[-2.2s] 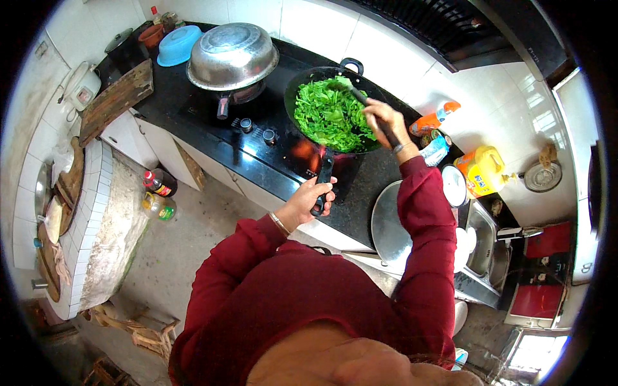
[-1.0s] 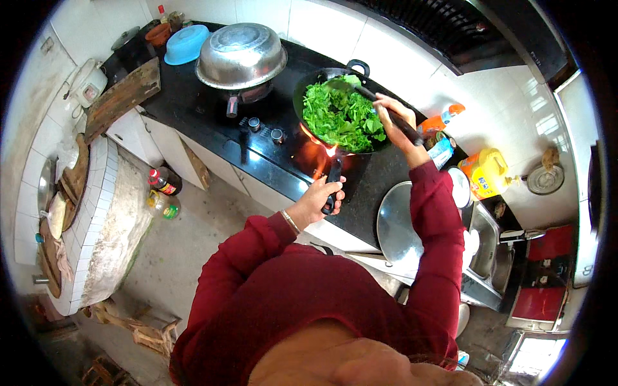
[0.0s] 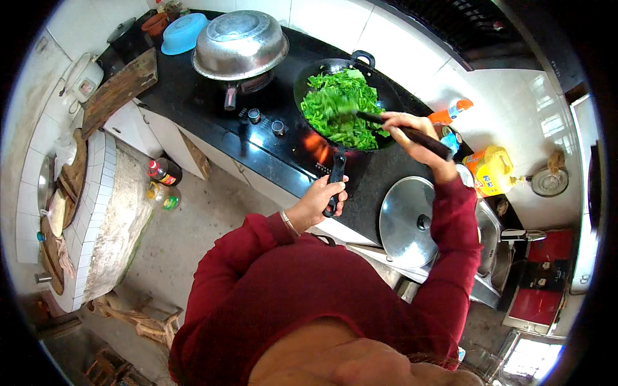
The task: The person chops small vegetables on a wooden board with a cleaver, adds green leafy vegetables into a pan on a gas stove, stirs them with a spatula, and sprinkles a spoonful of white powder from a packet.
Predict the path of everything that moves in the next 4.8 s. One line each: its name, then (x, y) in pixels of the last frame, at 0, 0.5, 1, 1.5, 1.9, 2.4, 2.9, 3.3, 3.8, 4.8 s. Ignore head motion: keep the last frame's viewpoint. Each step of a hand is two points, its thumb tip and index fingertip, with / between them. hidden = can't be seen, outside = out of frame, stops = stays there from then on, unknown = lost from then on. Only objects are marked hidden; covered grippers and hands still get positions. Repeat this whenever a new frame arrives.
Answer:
metal spatula with black handle: (388, 123) (415, 113) (418, 97) (414, 87) (415, 99) (409, 111) (401, 98) (412, 109) (388, 84) (386, 129)
chopped leafy greens: (341, 109) (337, 105) (336, 96) (334, 96) (340, 98) (331, 103) (333, 103) (335, 106) (333, 110) (341, 110)
right hand: (393, 129)/(390, 125) (421, 107)/(413, 108) (416, 91)/(410, 93) (412, 70)/(417, 81) (422, 83)/(416, 92) (421, 115)/(411, 113) (412, 92)/(405, 92) (431, 117)/(425, 114) (403, 80)/(398, 79) (394, 147)/(391, 138)

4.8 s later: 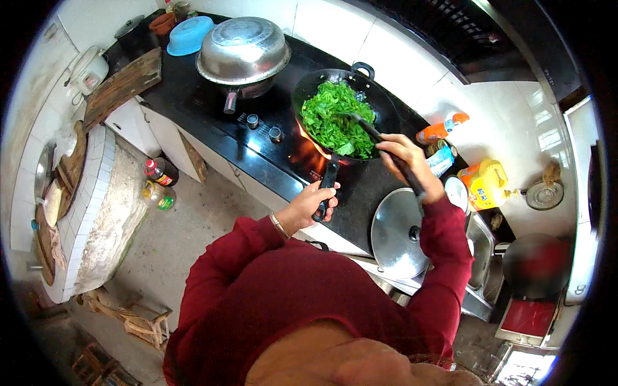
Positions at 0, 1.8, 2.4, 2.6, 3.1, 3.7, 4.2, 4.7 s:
metal spatula with black handle: (380, 139) (381, 118) (363, 99) (405, 97) (401, 119) (414, 112) (386, 89) (403, 150)
chopped leafy greens: (337, 119) (337, 109) (347, 111) (337, 108) (336, 107) (333, 121) (333, 125) (340, 127)
right hand: (388, 157)/(385, 148) (379, 121)/(377, 118) (361, 95)/(363, 96) (406, 89)/(406, 95) (412, 114)/(408, 114) (428, 110)/(423, 111) (397, 89)/(391, 89) (413, 161)/(407, 155)

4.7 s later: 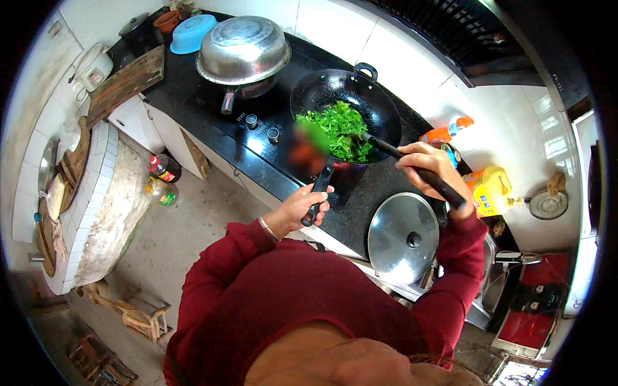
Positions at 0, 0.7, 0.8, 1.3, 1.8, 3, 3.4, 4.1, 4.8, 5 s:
metal spatula with black handle: (401, 156) (373, 131) (376, 117) (377, 141) (360, 135) (390, 108) (391, 128) (409, 133) (375, 97) (385, 115)
chopped leafy greens: (336, 130) (336, 119) (337, 121) (339, 127) (333, 130) (331, 116) (330, 115) (337, 111) (326, 106) (329, 112)
left hand: (325, 195)/(332, 190) (327, 192)/(332, 189) (326, 193)/(331, 189) (327, 193)/(331, 189) (327, 194)/(331, 190) (343, 200)/(343, 196) stops
right hand: (411, 168)/(405, 162) (378, 145)/(373, 137) (382, 134)/(377, 126) (380, 160)/(374, 155) (368, 152)/(362, 150) (410, 83)/(404, 95) (405, 104)/(397, 116) (411, 105)/(409, 122) (378, 83)/(372, 93) (392, 98)/(387, 111)

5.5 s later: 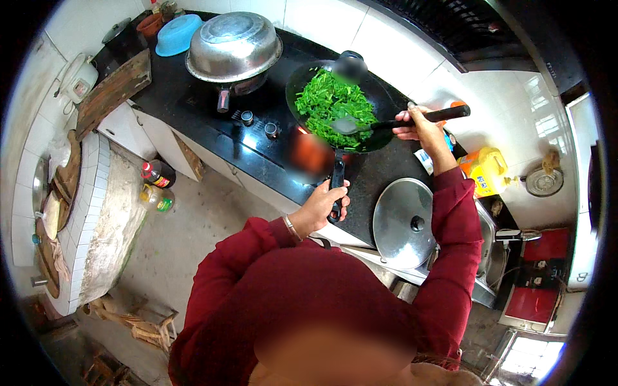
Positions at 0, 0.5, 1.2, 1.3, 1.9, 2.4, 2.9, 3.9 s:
metal spatula with black handle: (400, 123) (399, 98) (392, 122) (399, 133) (368, 106) (366, 105) (384, 131) (393, 132)
left hand: (346, 188)/(347, 184) (348, 187)/(349, 183) (347, 188)/(347, 184) (348, 188)/(348, 185) (362, 191)/(361, 188) (359, 190)/(359, 188) (361, 190)/(361, 187) (359, 186)/(359, 182)
right hand: (410, 103)/(404, 115) (408, 86)/(401, 92) (409, 110)/(402, 121) (412, 117)/(406, 127) (385, 97)/(377, 105) (383, 97)/(375, 103) (395, 123)/(387, 132) (410, 117)/(402, 125)

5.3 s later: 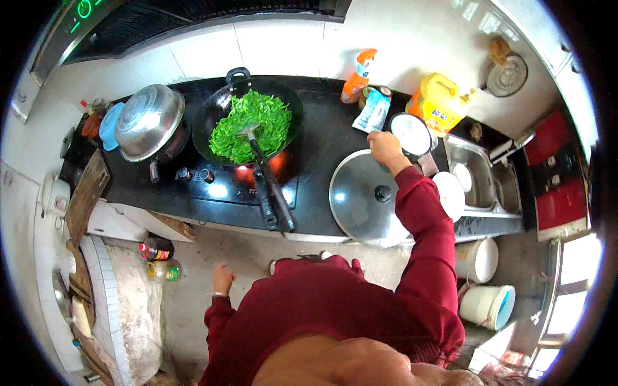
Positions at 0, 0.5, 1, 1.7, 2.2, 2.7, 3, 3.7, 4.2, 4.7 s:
blue and white seasoning packet: (373, 112) (368, 120) (364, 124) (313, 259) (288, 261) (273, 266) (274, 262) (276, 250) (256, 251) (258, 252)
left hand: (233, 263)/(231, 259) (277, 290)/(281, 293) (300, 267)/(296, 256) (278, 255)/(305, 233) (269, 268)/(275, 249) (242, 270)/(245, 254) (243, 259)/(250, 249) (245, 260)/(249, 246) (229, 268)/(239, 242) (229, 270)/(240, 242)
right hand: (373, 141)/(371, 139) (370, 111)/(375, 103) (376, 123)/(379, 124) (361, 269)/(343, 265) (329, 246)/(324, 243) (325, 247)/(322, 244) (323, 250)/(319, 247) (316, 233)/(314, 238) (322, 225)/(316, 232) (322, 224)/(317, 231)

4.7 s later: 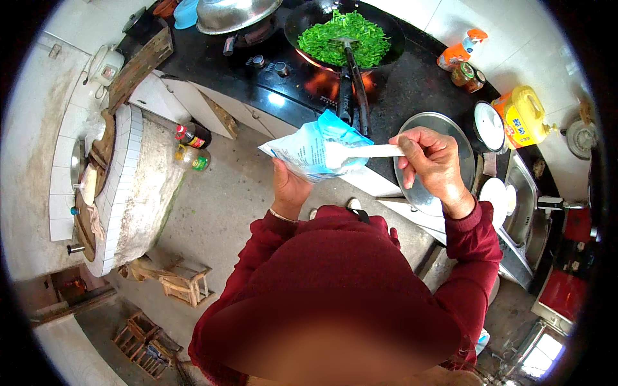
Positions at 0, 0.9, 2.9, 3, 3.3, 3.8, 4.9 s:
blue and white seasoning packet: (315, 148) (306, 144) hidden hidden (259, 172) (262, 155) (264, 143)
white plastic spoon: (362, 152) (383, 128) (387, 10) (387, 10) (391, 12) (378, 14) (299, 118)
right hand: (403, 139)/(394, 146) (426, 115)/(417, 121) (391, 0)/(387, 2) outside/(387, 2) (396, 4)/(391, 5) (402, 14)/(399, 15) (366, 112)/(354, 104)

